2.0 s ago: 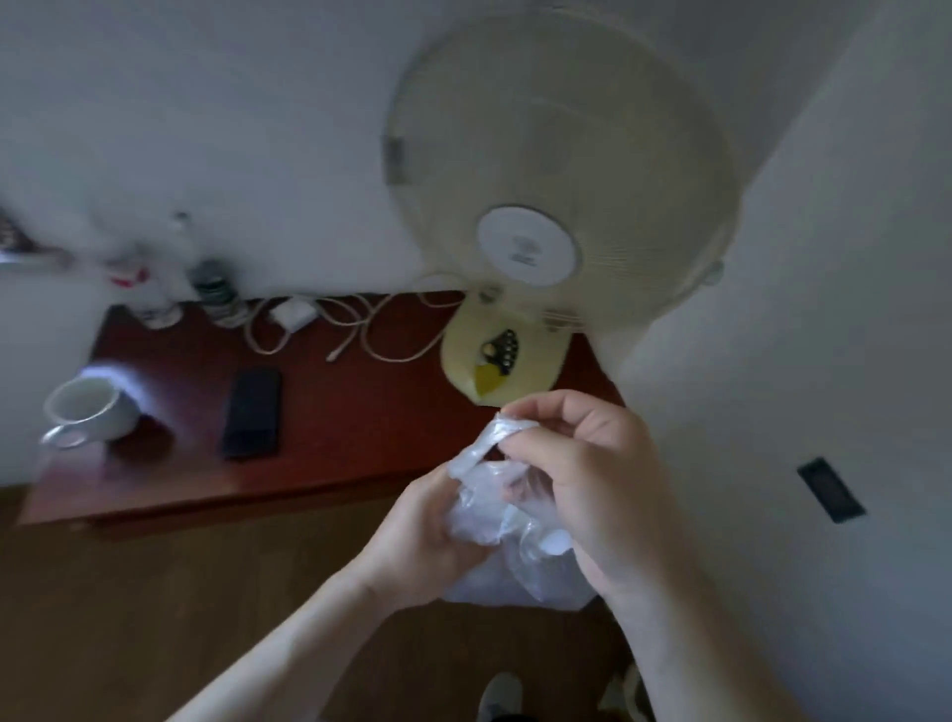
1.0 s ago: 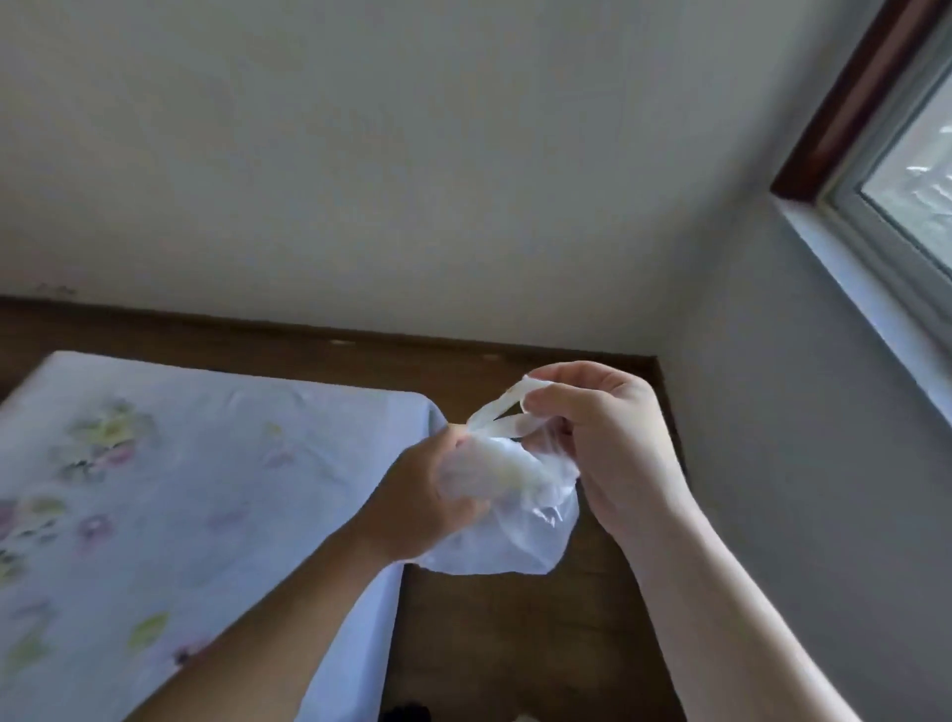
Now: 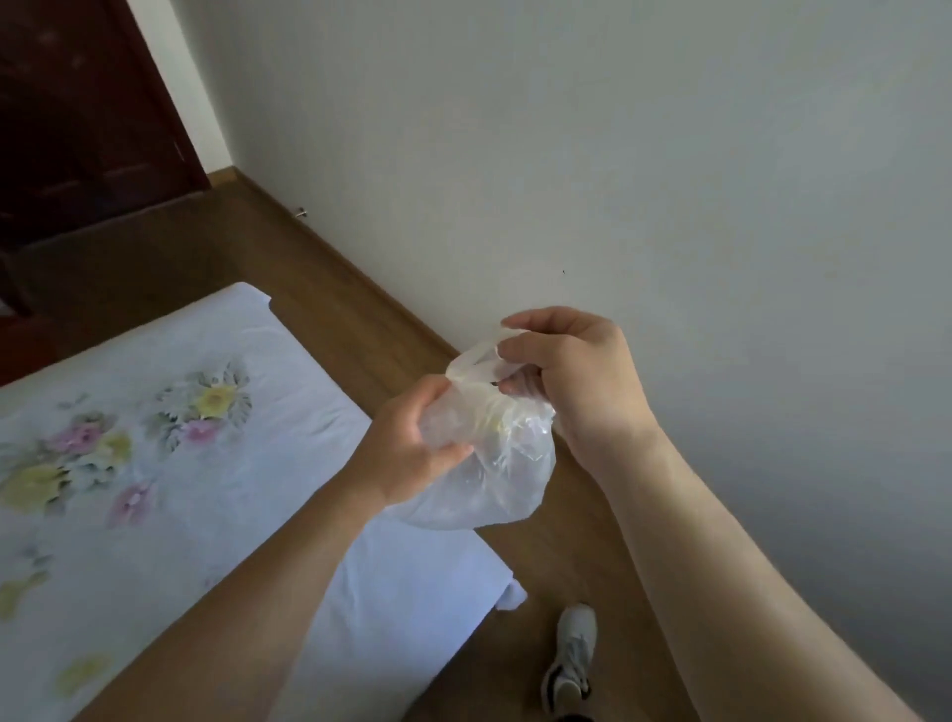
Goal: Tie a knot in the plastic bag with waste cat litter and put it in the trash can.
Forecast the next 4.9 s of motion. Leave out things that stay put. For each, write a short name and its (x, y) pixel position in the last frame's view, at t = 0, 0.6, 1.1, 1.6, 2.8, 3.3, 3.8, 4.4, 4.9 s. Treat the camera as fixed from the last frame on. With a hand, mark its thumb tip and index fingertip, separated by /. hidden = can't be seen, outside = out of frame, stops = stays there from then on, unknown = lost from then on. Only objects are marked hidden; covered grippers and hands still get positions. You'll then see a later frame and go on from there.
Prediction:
translucent plastic bag: (488, 447) (440, 315) (316, 214) (198, 152) outside outside (6, 343) outside outside
left hand: (478, 442)/(468, 393) (450, 265)/(425, 236) (305, 157)/(286, 119) (184, 79)/(161, 54) outside outside outside outside outside
right hand: (504, 356)/(499, 334) (455, 171)/(448, 160) (291, 62)/(282, 54) (154, 6)/outside outside outside outside outside outside

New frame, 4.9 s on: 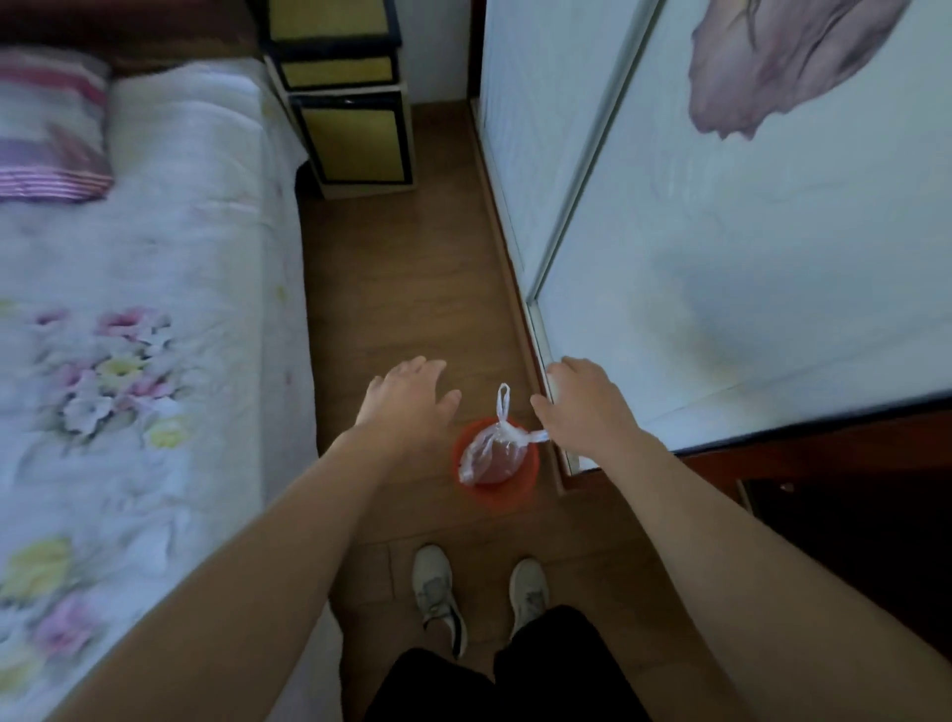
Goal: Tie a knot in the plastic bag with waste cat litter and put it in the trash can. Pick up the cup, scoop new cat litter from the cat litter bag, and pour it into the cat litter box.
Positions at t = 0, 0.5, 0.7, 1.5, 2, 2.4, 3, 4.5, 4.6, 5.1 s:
left hand: (456, 389)/(439, 354) (419, 507)/(389, 479) (388, 651)/(354, 598) unknown
right hand: (536, 390)/(550, 365) (572, 440)/(566, 383) (579, 510)/(561, 433) unknown

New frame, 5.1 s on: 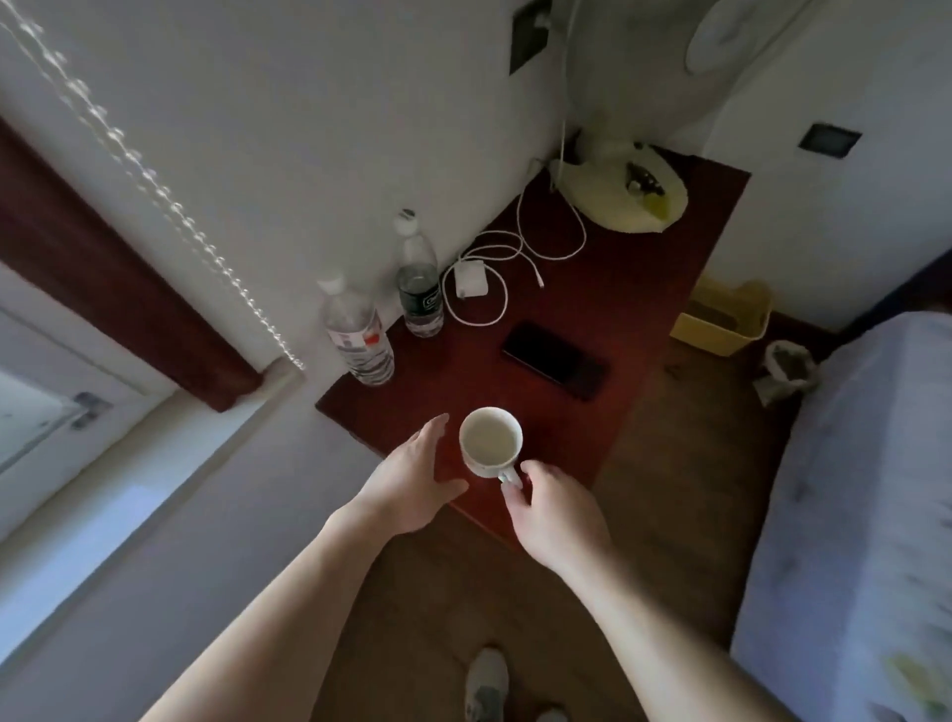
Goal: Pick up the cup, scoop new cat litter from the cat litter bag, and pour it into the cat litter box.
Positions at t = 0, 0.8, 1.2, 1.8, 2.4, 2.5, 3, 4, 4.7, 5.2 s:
white ceramic cup: (491, 444) (545, 423) (821, 441) outside outside outside outside (909, 232) (794, 322) (800, 348)
left hand: (467, 487)/(444, 410) (538, 473)/(545, 390) (828, 515)/(812, 392) outside outside outside outside (902, 251)/(903, 222) (787, 334)/(795, 309) (796, 359)/(800, 335)
right hand: (507, 478)/(518, 486) (573, 476)/(566, 462) (873, 504)/(860, 498) outside outside outside outside (931, 238)/(919, 246) (804, 336)/(803, 333) (810, 358)/(809, 353)

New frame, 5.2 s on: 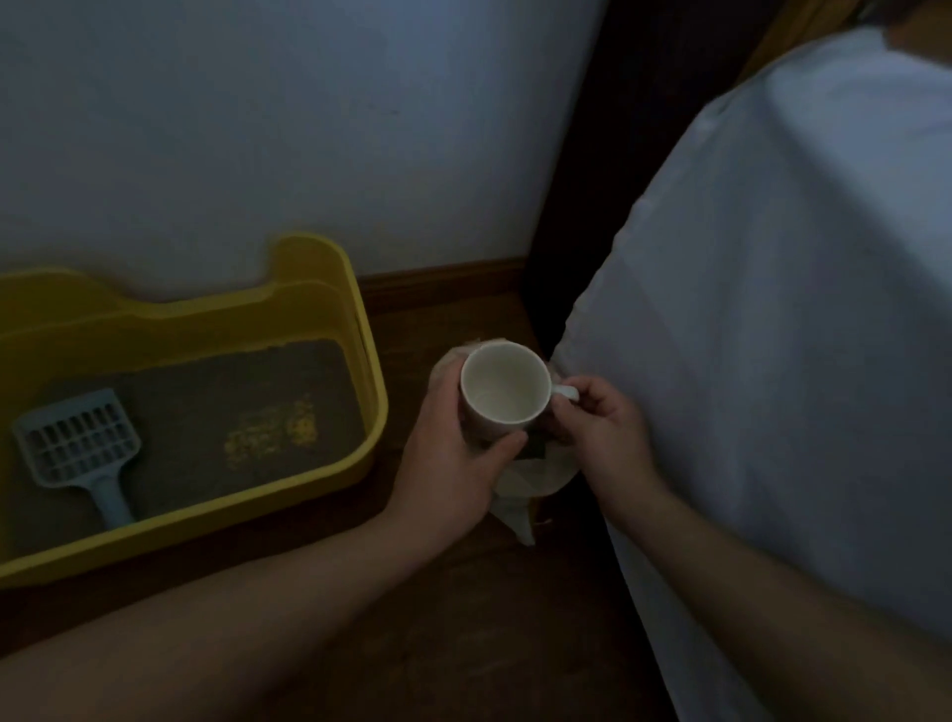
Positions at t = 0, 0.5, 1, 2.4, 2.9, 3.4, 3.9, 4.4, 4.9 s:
white ceramic cup: (504, 389) (516, 405) (480, 430) (423, 487) (420, 487) (432, 471) (423, 476) (419, 485) (420, 485)
left hand: (521, 432)/(479, 348) (498, 447)/(469, 405) (421, 498)/(421, 416) (409, 594)/(372, 472) (400, 592)/(370, 472) (400, 592)/(370, 472) (401, 580)/(370, 467) stops
right hand: (548, 393)/(539, 391) (554, 417)/(552, 423) (530, 438)/(523, 441) (438, 528)/(440, 516) (434, 525)/(441, 514) (451, 545)/(449, 533) (432, 540)/(436, 528) (428, 549)/(430, 521) (433, 545)/(430, 522)

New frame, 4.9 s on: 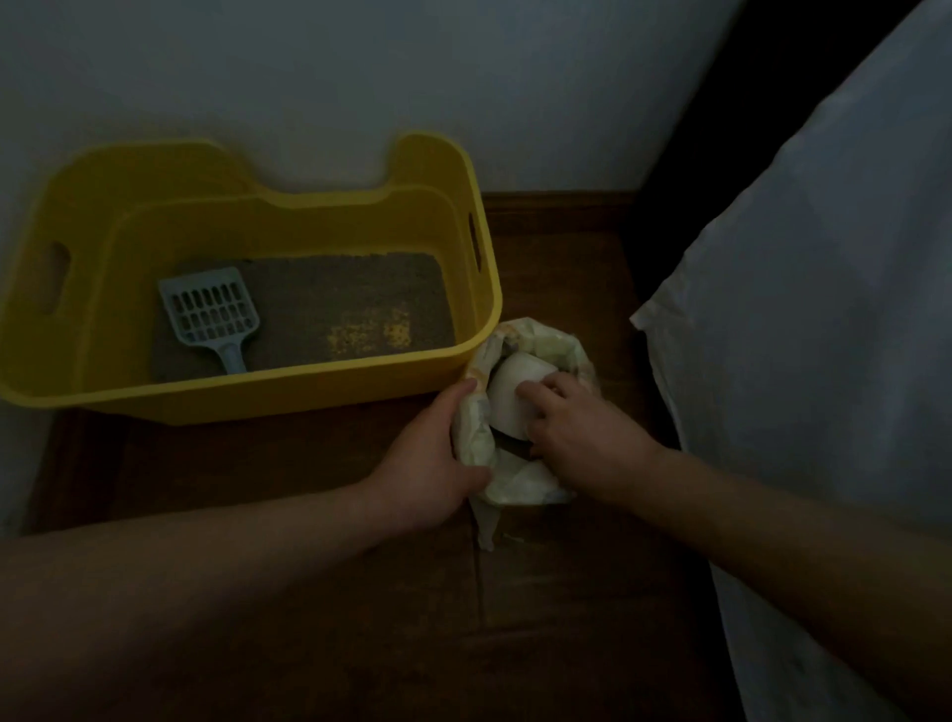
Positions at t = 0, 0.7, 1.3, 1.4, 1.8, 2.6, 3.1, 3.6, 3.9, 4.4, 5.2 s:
white ceramic cup: (516, 395) (513, 424) (527, 412) (529, 412) (535, 407) (556, 382) (522, 324) (331, 230) (318, 241) (311, 263) (317, 278)
left hand: (492, 472)/(474, 370) (486, 473)/(474, 362) (486, 473)/(473, 364) (485, 475)/(471, 366) (493, 474)/(484, 368) (544, 434)/(539, 330) (502, 381)/(492, 259) (318, 277)/(290, 168) (305, 266)/(283, 196) (279, 263)/(258, 229) (283, 256)/(280, 241)
right hand: (525, 450)/(520, 432) (543, 392)/(537, 397) (574, 378)/(571, 391) (578, 378)/(575, 392) (594, 382)/(593, 397) (621, 376)/(616, 376) (610, 320)/(593, 314) (427, 227)/(393, 216) (389, 215)/(353, 202) (383, 269)/(367, 222) (381, 273)/(369, 246)

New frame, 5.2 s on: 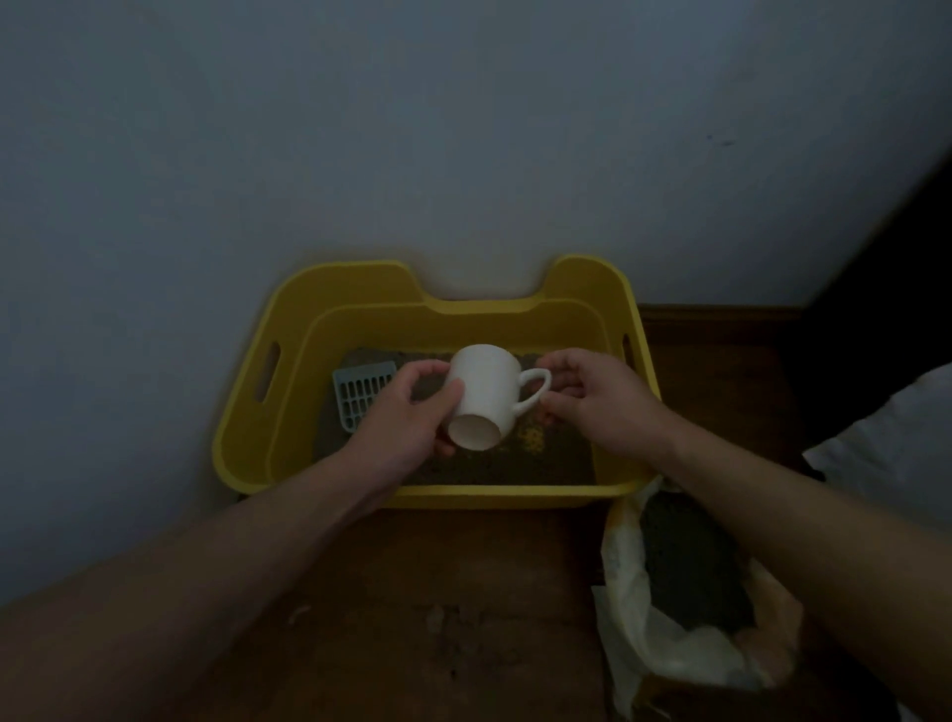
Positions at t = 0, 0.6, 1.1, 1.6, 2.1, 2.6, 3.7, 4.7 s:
white ceramic cup: (482, 396) (513, 397) (520, 375) (513, 365) (512, 366) (500, 362) hidden hidden
left hand: (458, 377)/(454, 359) (482, 354)/(493, 373) (497, 349)/(503, 351) (504, 354)/(499, 321) (498, 353)/(488, 330) (513, 419)/(482, 322) unknown
right hand: (541, 395)/(530, 366) (574, 378)/(563, 372) (581, 358)/(568, 364) (580, 351)/(564, 362) (575, 375)/(573, 337) (576, 365)/(563, 345) unknown

